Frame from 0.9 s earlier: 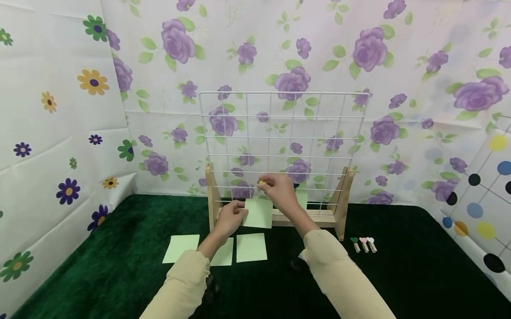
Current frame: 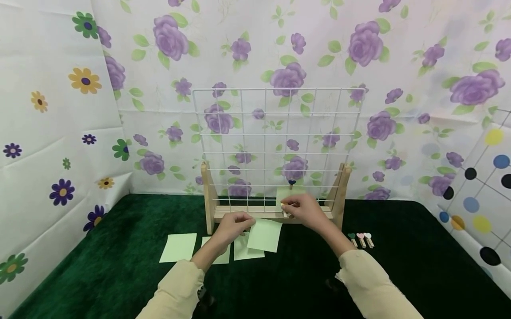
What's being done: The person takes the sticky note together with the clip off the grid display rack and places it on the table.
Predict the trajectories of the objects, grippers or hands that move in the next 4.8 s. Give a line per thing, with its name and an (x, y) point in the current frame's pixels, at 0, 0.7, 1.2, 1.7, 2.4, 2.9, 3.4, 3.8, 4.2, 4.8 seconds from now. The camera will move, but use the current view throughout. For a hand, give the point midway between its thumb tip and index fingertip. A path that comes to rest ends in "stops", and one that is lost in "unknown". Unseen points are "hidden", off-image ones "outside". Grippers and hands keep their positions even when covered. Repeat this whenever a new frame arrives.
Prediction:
light green sticky note: (264, 235) (276, 238) (282, 240) (283, 244) stops
wooden clip with yellow heart: (284, 210) (309, 220) (339, 225) (366, 229) (379, 239) stops
left hand: (252, 219) (259, 225) (266, 227) (267, 231) (267, 234) (265, 230) (261, 224) (261, 213) (267, 202) (270, 194)
right hand: (278, 204) (303, 214) (330, 217) (356, 221) (368, 231) (369, 230) (365, 218) (344, 210) (321, 200) (297, 180)

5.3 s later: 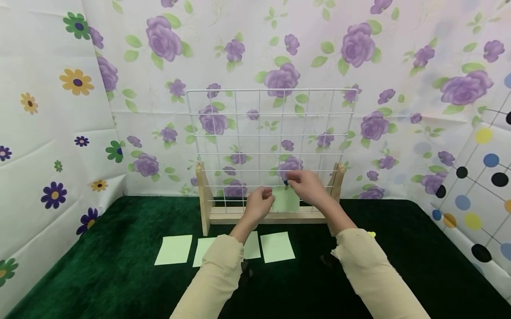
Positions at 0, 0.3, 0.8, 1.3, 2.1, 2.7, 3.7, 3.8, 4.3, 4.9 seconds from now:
light green sticky note: (286, 199) (286, 200) (286, 199) (286, 199) (289, 209) (288, 223) (304, 241) (305, 241) (312, 241) (315, 247)
wooden clip with blue heart: (287, 184) (287, 184) (286, 184) (286, 185) (291, 187) (305, 195) (354, 217) (359, 219) (380, 229) (381, 238)
left hand: (270, 192) (272, 192) (273, 191) (272, 190) (273, 199) (273, 206) (286, 226) (287, 226) (294, 226) (295, 232)
right hand: (283, 178) (281, 180) (280, 182) (281, 184) (284, 182) (299, 191) (345, 210) (350, 212) (370, 222) (372, 230)

